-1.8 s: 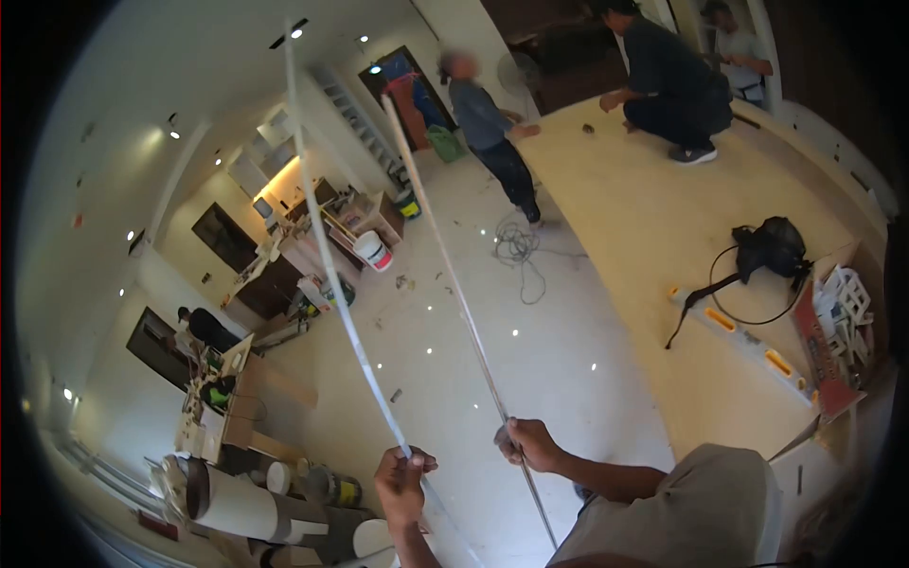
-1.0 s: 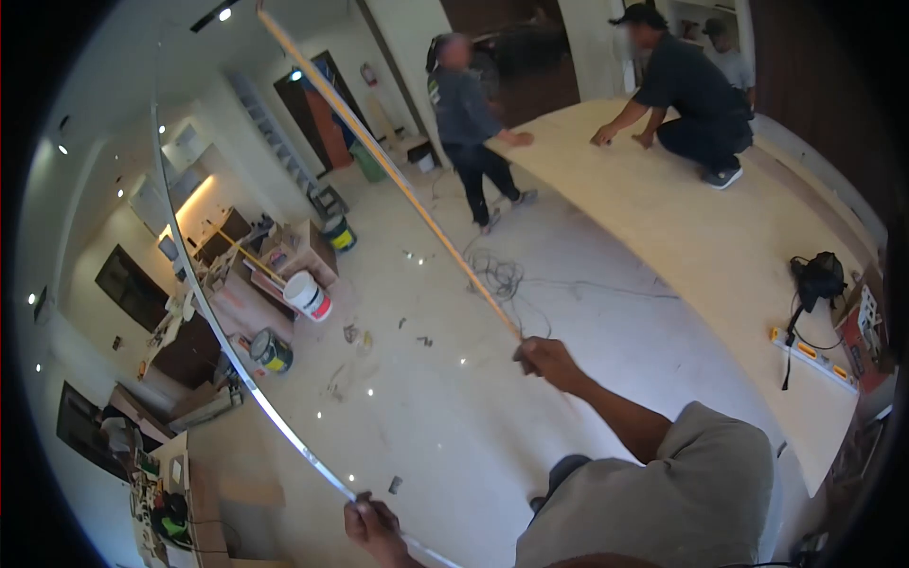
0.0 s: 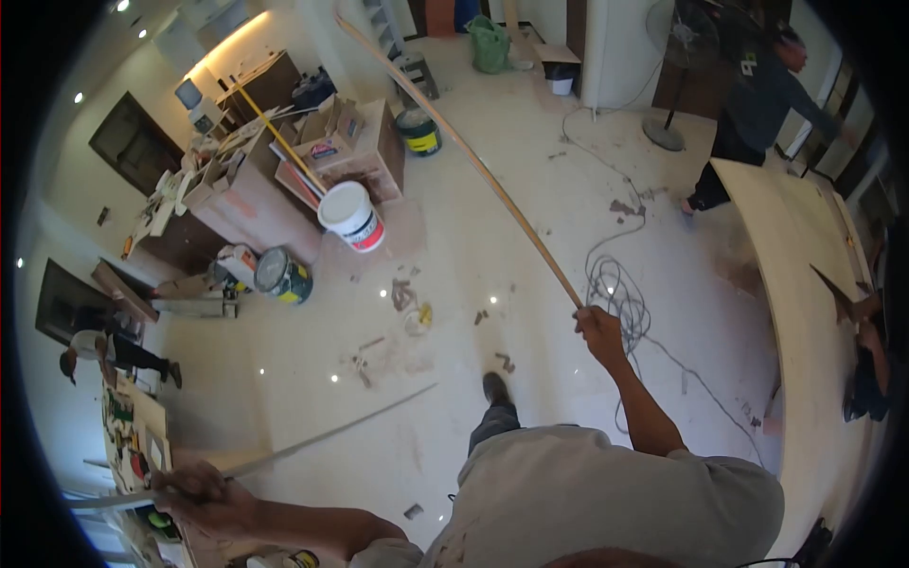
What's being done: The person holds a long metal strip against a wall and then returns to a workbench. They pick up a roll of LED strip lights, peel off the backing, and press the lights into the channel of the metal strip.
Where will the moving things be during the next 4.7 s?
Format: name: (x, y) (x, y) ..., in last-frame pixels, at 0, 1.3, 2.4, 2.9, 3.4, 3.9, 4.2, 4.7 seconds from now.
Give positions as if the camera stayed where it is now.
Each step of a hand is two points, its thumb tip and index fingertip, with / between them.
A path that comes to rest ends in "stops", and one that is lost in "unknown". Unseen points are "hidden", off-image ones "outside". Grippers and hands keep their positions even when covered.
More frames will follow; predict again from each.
long gold-and-silver metal strip: (537, 244) (386, 27) (345, 25) (306, 25) (262, 46) (229, 77) (215, 101) (198, 129)
long silver metal strip: (159, 496) (362, 28) (342, 30) (304, 27) (265, 41) (229, 75) (214, 101) (198, 131)
left hand: (155, 492)/(155, 460) (370, 26)/(375, 26) (352, 24)/(353, 25) (312, 20)/(311, 22) (267, 40)/(267, 42) (233, 73)/(234, 76) (221, 97)/(223, 99) (209, 123)/(211, 124)
right hand: (581, 310)/(576, 313) (430, 35)/(431, 32) (387, 29)/(387, 30) (327, 34)/(326, 35) (305, 11)/(304, 12) (255, 37)/(253, 39) (233, 84)/(232, 86) (214, 120)/(214, 123)

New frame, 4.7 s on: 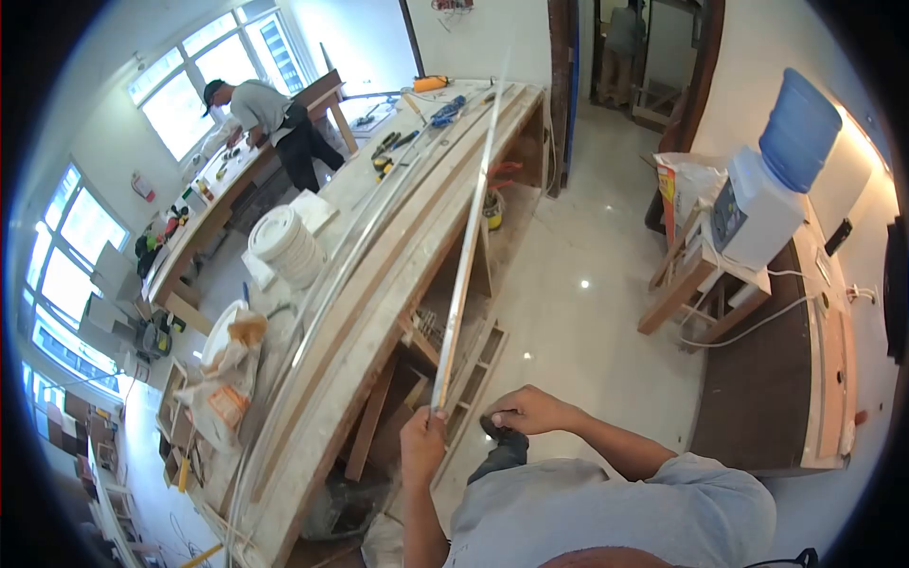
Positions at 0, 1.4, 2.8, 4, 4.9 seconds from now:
long gold-and-silver metal strip: (454, 334) (408, 287) (386, 312) (430, 254) (430, 254)
long silver metal strip: (447, 334) (411, 264) (441, 315) stops
left hand: (439, 409)/(443, 417) (395, 292)/(383, 290) (365, 323)/(358, 317) (354, 257)/(347, 247) (363, 246)/(361, 242)
right hand: (498, 418)/(490, 413) (448, 213)/(441, 208) (415, 227)/(408, 225) (516, 255)/(513, 253) (545, 265)/(544, 268)

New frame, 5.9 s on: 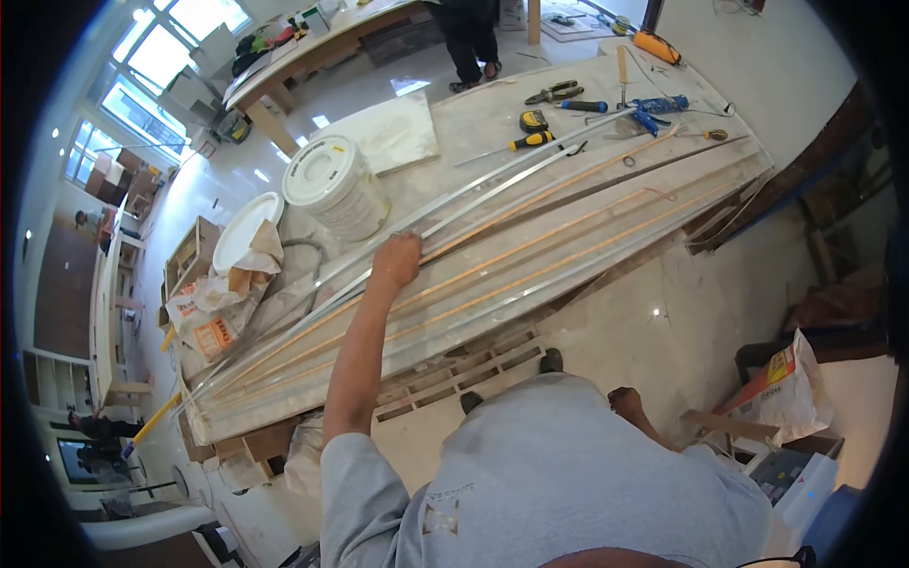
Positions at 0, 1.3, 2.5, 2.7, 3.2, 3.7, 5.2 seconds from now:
shorter whitish metal strip: (398, 253) (409, 357) (376, 413) (408, 383) (342, 355) (307, 361) (294, 369)
left hand: (413, 249)/(413, 248) (350, 384)/(348, 380) (327, 443)/(318, 421) (230, 554)/(193, 537) (313, 417)/(319, 418) (264, 358)/(275, 350) (253, 391)/(251, 385)
right hand: (612, 402)/(613, 399) (629, 288)/(625, 279) (540, 366)/(544, 364) (526, 382)/(526, 377) (469, 380)/(472, 371) (396, 342)/(388, 328) (347, 344)/(340, 336)

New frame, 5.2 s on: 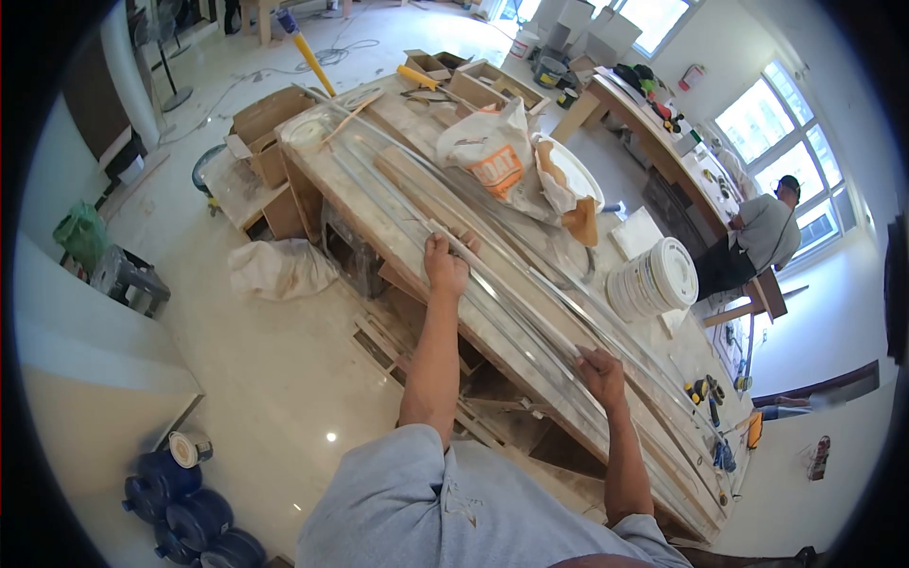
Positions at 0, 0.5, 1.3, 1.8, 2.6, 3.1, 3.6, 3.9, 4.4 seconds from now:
shorter whitish metal strip: (514, 295) (504, 298) (552, 294) (529, 324) (615, 346) (620, 466) (630, 479) (635, 486) (642, 488)
left hand: (438, 231)/(443, 225) (432, 234)/(438, 230) (443, 232)/(446, 246) (530, 295)/(537, 294) (619, 306)/(613, 310) (643, 325)/(630, 343) unknown
right hand: (581, 357)/(581, 346) (574, 359)/(573, 348) (611, 362)/(613, 350) (586, 409)/(590, 394) (621, 370)/(632, 338) (639, 381)/(644, 364) unknown

